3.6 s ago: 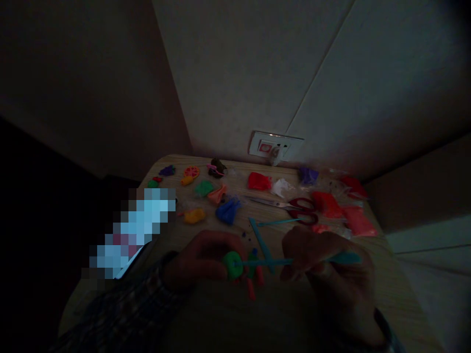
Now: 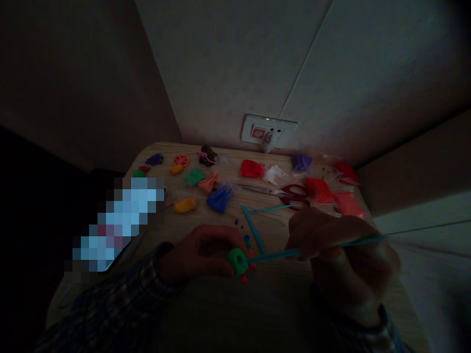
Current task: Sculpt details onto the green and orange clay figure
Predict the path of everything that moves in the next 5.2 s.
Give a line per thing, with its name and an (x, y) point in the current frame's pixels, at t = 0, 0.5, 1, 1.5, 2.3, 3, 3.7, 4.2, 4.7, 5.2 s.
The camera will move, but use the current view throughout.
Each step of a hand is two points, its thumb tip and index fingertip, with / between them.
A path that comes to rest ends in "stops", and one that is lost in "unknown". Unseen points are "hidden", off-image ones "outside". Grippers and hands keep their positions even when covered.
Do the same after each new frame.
teal plastic sculpting tool: (311, 251) (294, 242) (306, 245) (301, 245) (320, 247) (318, 251) (317, 250) (303, 249) (302, 242) (318, 247)
left hand: (236, 274)/(245, 263) (238, 272)/(247, 262) (242, 271)/(247, 265) (243, 272)/(246, 261) (242, 268)/(249, 259) (245, 269)/(250, 260) (243, 271)/(251, 259) (244, 271)/(248, 255) stops
right hand: (322, 252)/(301, 261) (297, 243)/(285, 251) (314, 244)/(296, 253) (298, 247)/(285, 255) (323, 252)/(303, 260) (327, 255)/(304, 261) (329, 252)/(305, 257) (305, 250)/(290, 261) (308, 241)/(293, 250) (329, 248)/(307, 257)

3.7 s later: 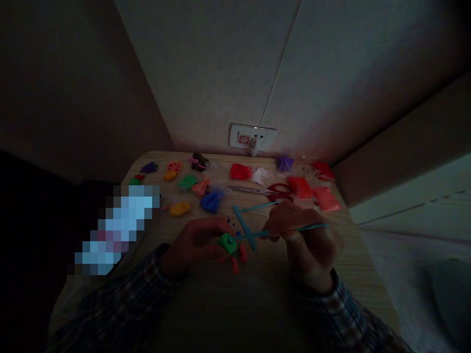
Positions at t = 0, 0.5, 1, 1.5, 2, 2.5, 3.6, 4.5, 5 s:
teal plastic sculpting tool: (280, 231) (271, 232) (270, 227) (278, 229) (276, 228) (270, 234) (284, 235) (277, 244) (274, 248)
right hand: (286, 231)/(273, 238) (271, 233)/(262, 243) (273, 226)/(265, 235) (285, 228)/(272, 238) (281, 226)/(271, 236) (273, 232)/(261, 242) (291, 235)/(276, 245) (276, 249)/(258, 253) (272, 252)/(256, 255)

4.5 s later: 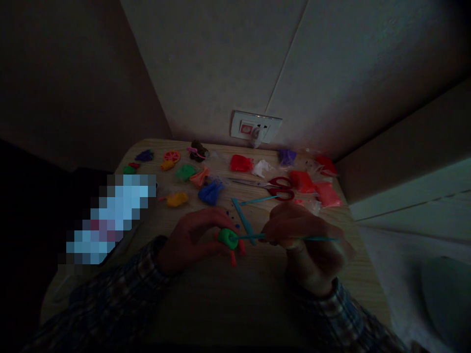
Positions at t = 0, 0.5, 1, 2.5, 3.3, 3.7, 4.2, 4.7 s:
teal plastic sculpting tool: (286, 237) (283, 241) (292, 240) (287, 245) (280, 242) (277, 236) (272, 229) (270, 235)
right hand: (285, 242)/(264, 246) (280, 246)/(262, 248) (292, 245)/(270, 247) (287, 250)/(264, 256) (275, 249)/(258, 254) (269, 242)/(257, 247) (265, 232)/(255, 238) (262, 237)/(256, 246)

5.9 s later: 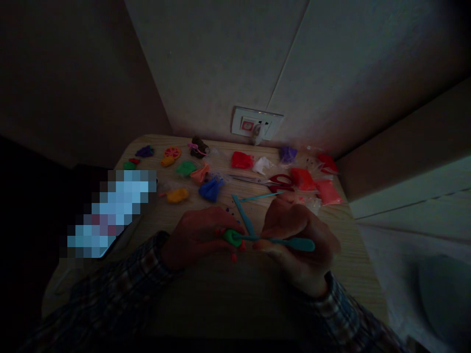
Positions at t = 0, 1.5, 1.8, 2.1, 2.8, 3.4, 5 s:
teal plastic sculpting tool: (274, 241) hidden (277, 243) (275, 232) (290, 229) (277, 222) hidden
left hand: (240, 248)/(244, 236) (237, 248)/(239, 232) (238, 247)/(239, 232) (234, 242)/(236, 227) (234, 246)/(235, 229) (232, 247)/(238, 233) (235, 249)/(240, 233)

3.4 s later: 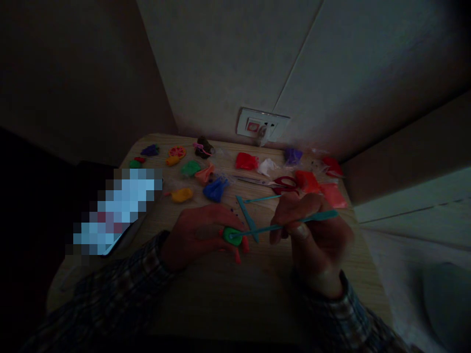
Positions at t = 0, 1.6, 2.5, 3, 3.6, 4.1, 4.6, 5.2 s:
teal plastic sculpting tool: (288, 225) hidden (289, 233) (300, 228) (294, 229) (291, 239) (297, 223) (293, 224)
left hand: (239, 248)/(245, 234) (242, 251)/(246, 235) (242, 250)/(246, 237) (239, 251)/(244, 235) (240, 250)/(245, 236) (244, 250)/(248, 236) (237, 241)/(232, 220) (237, 240)/(245, 213)

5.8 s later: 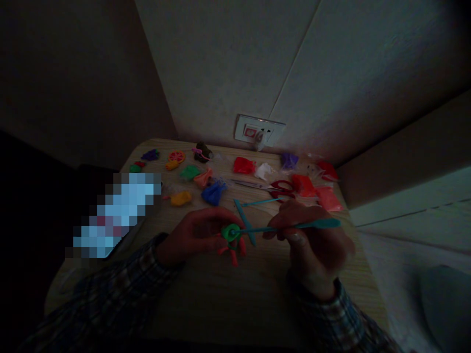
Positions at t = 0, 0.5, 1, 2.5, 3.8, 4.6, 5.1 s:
teal plastic sculpting tool: (286, 227) (283, 234) (275, 230) (274, 244) (275, 247) (269, 236) (271, 238)
left hand: (232, 246)/(245, 230) (234, 252)/(247, 234) (235, 247)/(245, 228) (237, 247)/(243, 233) (236, 244)/(235, 230) (234, 243)/(231, 225) (235, 241)/(232, 224)
right hand: (287, 231)/(269, 231) (274, 236)/(262, 242) (263, 230)/(258, 237) (255, 240)/(259, 252) (259, 246)/(256, 252) (258, 237)/(247, 244) (255, 237)/(250, 248)

